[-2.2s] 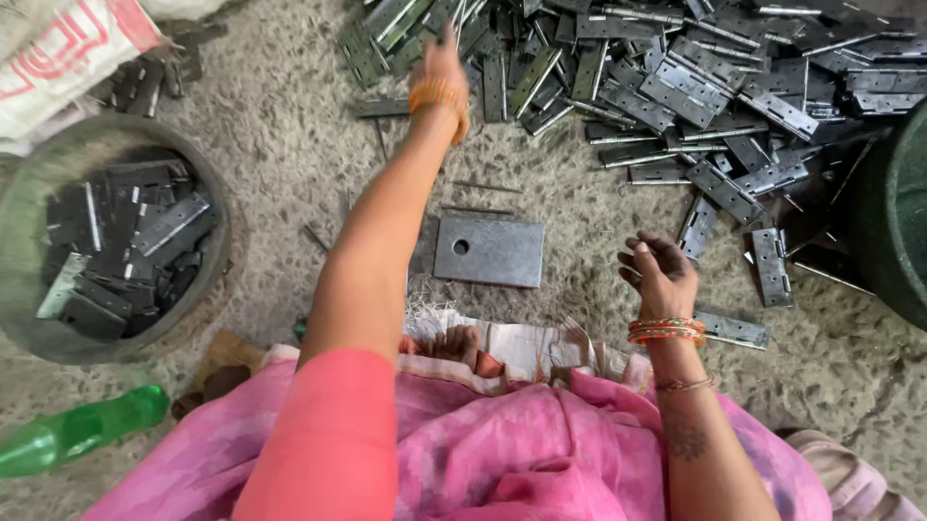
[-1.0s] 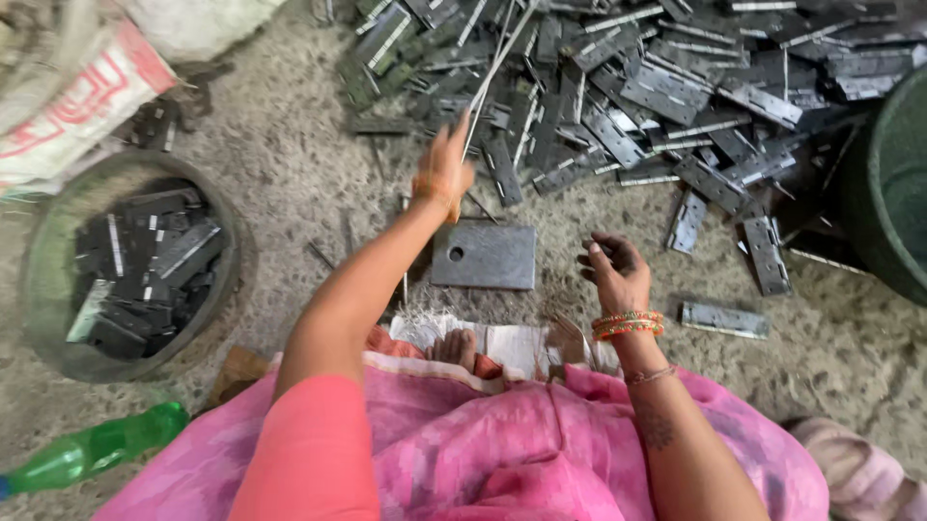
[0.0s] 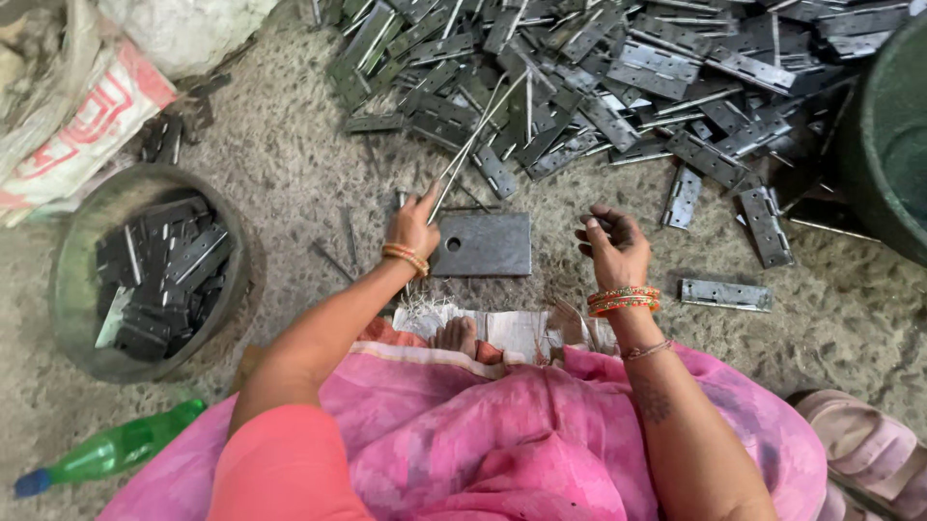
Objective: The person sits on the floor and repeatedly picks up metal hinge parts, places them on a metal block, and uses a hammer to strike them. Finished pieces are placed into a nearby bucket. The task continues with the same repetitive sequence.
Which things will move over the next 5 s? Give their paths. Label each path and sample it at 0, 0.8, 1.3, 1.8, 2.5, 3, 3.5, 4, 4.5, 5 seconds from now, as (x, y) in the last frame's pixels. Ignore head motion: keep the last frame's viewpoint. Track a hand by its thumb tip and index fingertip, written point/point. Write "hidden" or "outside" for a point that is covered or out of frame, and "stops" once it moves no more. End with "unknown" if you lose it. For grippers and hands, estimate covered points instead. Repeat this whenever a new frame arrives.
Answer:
long wire tongs: (466, 149) (479, 149) (362, 119) (400, 95) (314, 118) (361, 92) (343, 197) (320, 198) (314, 213) (314, 213)
dark steel hinge: hidden hidden hidden hidden hidden hidden (396, 174) (396, 174) (394, 167) (203, 174)
left hand: (428, 227)/(437, 178) (430, 208)/(442, 170) (369, 182)/(346, 151) (399, 149)/(389, 131) (344, 165)/(315, 141) (376, 156)/(358, 132) (338, 257)/(326, 222) (337, 243)/(325, 231) (414, 154)/(418, 145) (196, 197)/(217, 187)
right hand: (593, 221)/(595, 209) (605, 218)/(607, 207) (599, 223)/(601, 212) (603, 233)/(603, 222) (595, 237)/(594, 226) (592, 243)/(591, 233) (591, 234)/(589, 223) (596, 238)/(594, 229) (596, 245)/(595, 233) (591, 247)/(589, 236)

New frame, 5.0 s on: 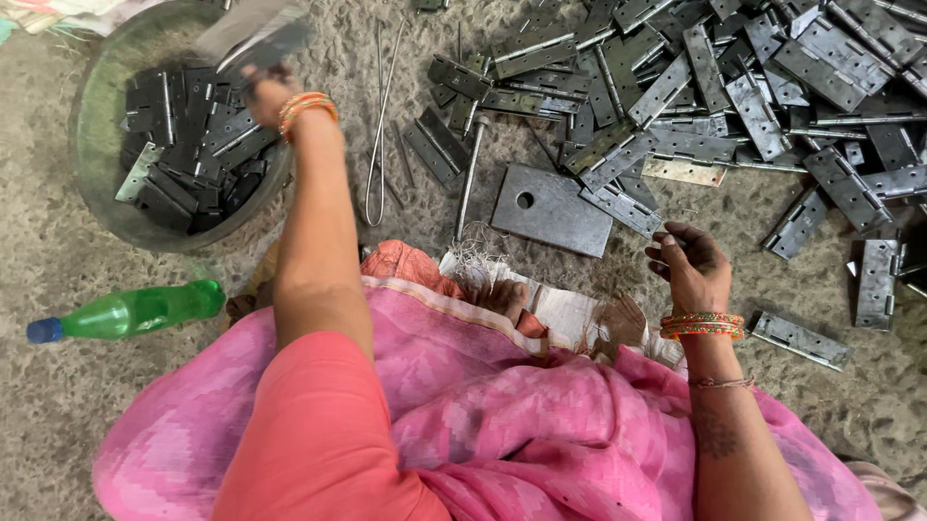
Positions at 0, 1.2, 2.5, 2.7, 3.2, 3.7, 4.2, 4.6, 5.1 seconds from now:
dark steel hinge: (258, 39) (204, 107) (204, 107) (204, 107) (204, 107) hidden hidden hidden hidden
grey steel hinge: (437, 148) (439, 146) (150, 143) stops
olive steel hinge: (598, 148) (598, 148) (605, 137) (614, 142) (452, 75) (170, 100) stops
shiny steel hinge: (621, 208) (621, 208) (621, 208) (621, 208) (621, 208) (621, 208) (630, 202) (615, 184) (639, 162)
left hand: (243, 65)/(268, 59) (446, 136)/(452, 127) (604, 161)/(596, 138) (592, 150)/(580, 157) (423, 77)/(417, 74) (549, 134)/(551, 127) (610, 220)/(628, 181) (616, 192)/(602, 184) (618, 161)/(612, 160)
right hand: (669, 239)/(668, 227) (665, 240)/(664, 228) (660, 234)/(659, 221) (662, 233)/(661, 219) (666, 234)/(665, 220) (690, 231)/(687, 218) (750, 234)/(743, 222) (733, 231)/(723, 221) (666, 234)/(665, 225)

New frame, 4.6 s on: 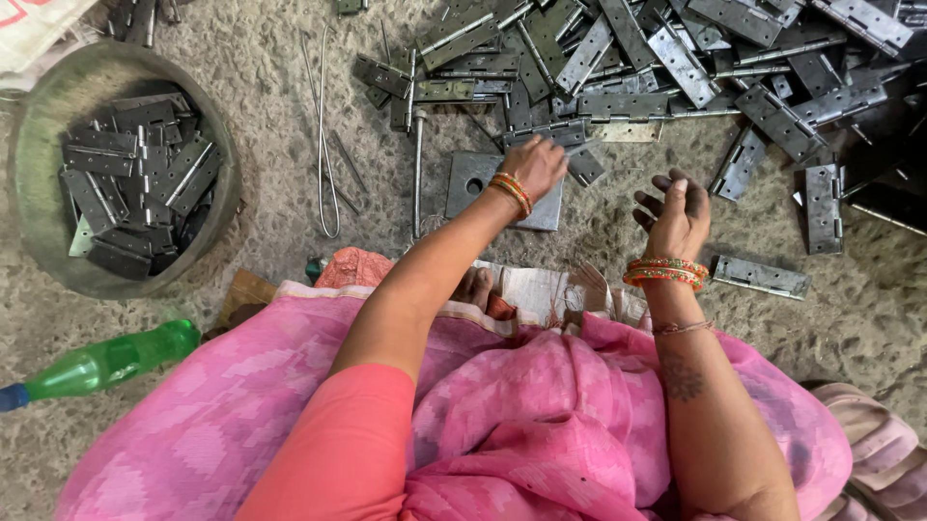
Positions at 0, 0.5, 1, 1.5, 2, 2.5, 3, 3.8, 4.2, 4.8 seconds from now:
shiny steel hinge: (558, 156) (574, 131) (542, 175) (618, 197) (606, 199) (436, 84) (179, 139) stops
grey steel hinge: (546, 135) (546, 135) (546, 135) (546, 135) (546, 135) (546, 135) (546, 135) (549, 115) (553, 105) (545, 143)
left hand: (570, 164)/(555, 158) (564, 133)/(558, 133) (530, 200)/(522, 187) (597, 215)/(590, 206) (583, 189)/(584, 198) (416, 93)/(420, 106) (539, 136)/(535, 116) (548, 131)/(539, 106) (541, 87)/(537, 84) (544, 158)/(532, 144)
right hand: (684, 182)/(674, 174) (623, 197)/(622, 187) (586, 212)/(587, 202) (623, 193)/(620, 193) (626, 200)/(622, 197) (630, 200)/(633, 184) (626, 203)/(632, 187) (624, 207)/(629, 189) (619, 209)/(624, 189) (609, 215)/(612, 195)

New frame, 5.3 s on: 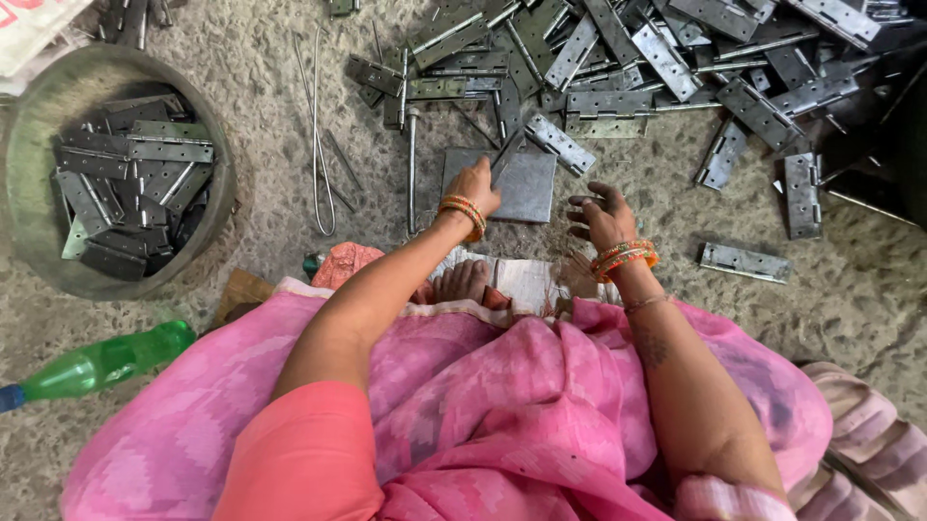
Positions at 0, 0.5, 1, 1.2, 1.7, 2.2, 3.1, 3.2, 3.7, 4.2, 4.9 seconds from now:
long steel bolt hammer: (411, 171) (411, 171) (411, 171) (411, 171) (411, 171) (410, 157) (450, 37) (425, 6) (511, 144) (489, 43) (453, 55)
grey steel hinge: (505, 156) (612, 197) (607, 173) (592, 167) (565, 188) (573, 181) (541, 166) (538, 163) (533, 168) stops
left hand: (499, 185)/(487, 167) (604, 209)/(588, 189) (620, 173)/(597, 151) (588, 159)/(577, 128) (570, 148)/(568, 151) (432, 161)/(417, 157) (468, 72)/(467, 82) (450, 36)/(442, 15) (488, 177)/(485, 162) (463, 140)/(464, 101) (457, 134)/(455, 101)
right hand: (587, 200)/(589, 183) (630, 160)/(615, 164) (673, 120)/(622, 118) (672, 135)/(647, 126) (621, 160)/(607, 177) (604, 160)/(616, 154) (544, 165)/(552, 141) (544, 165)/(552, 140) (530, 164)/(535, 144) (528, 162)/(528, 141) (526, 160)/(527, 140)

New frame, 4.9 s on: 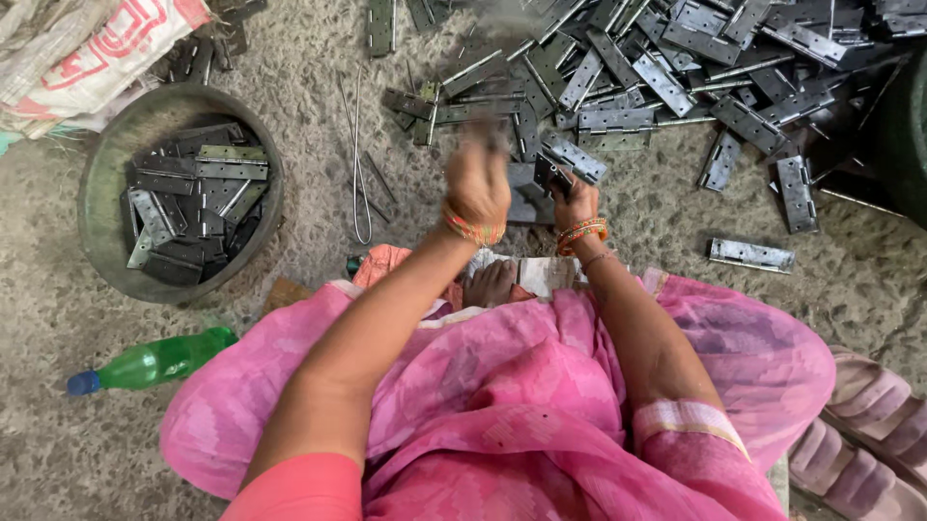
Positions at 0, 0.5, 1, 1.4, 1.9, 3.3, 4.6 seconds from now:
long steel bolt hammer: (500, 72) (481, 11) (532, 161) (430, 80) (466, 178) (443, 188) (443, 188)
left hand: (497, 142)/(495, 114) (478, 81)/(466, 42) (511, 190)/(500, 187) (473, 142)/(468, 140) (461, 198)/(452, 211) (421, 141)/(425, 144) (567, 153)/(583, 145)
right hand: (546, 176)/(547, 159) (552, 180)/(551, 167) (552, 178)/(556, 170) (553, 184)/(552, 169) (561, 180)/(567, 173) (590, 173)/(588, 170) (630, 162)/(632, 153)

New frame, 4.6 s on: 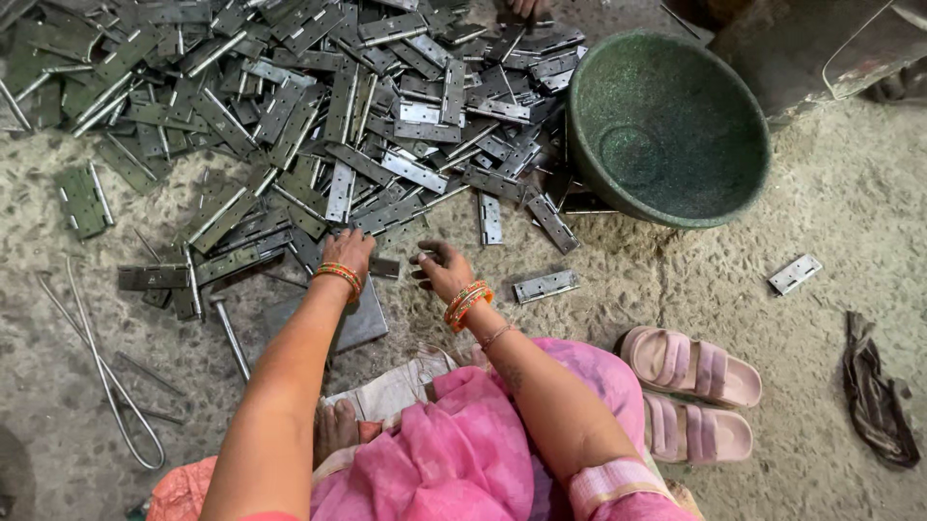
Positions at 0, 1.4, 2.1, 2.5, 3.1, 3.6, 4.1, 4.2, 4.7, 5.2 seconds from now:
grey steel hinge: (371, 265) (344, 303) (401, 271) (397, 284) (441, 273) (444, 267) (440, 268) (443, 271) stops
olive steel hinge: hidden hidden (392, 235) (392, 235) (392, 235) (400, 238) (409, 232) (424, 244) (426, 266) (423, 269)
left hand: (360, 260)/(372, 246) (329, 317)/(333, 306) (383, 287)/(378, 279) (367, 282)/(381, 284) (385, 245)/(381, 232) (390, 215)/(390, 208) (400, 237)/(392, 234) (416, 240)/(408, 238) (315, 235)/(307, 238) (328, 209)/(328, 224)
right hand: (417, 251)/(416, 240) (426, 250)/(429, 233) (402, 261)/(400, 265) (405, 276)/(401, 268) (441, 246)/(459, 248) (443, 250)/(458, 248) (457, 227)/(462, 236) (464, 230)/(445, 233) (446, 237)/(447, 238) (427, 246)/(434, 243)

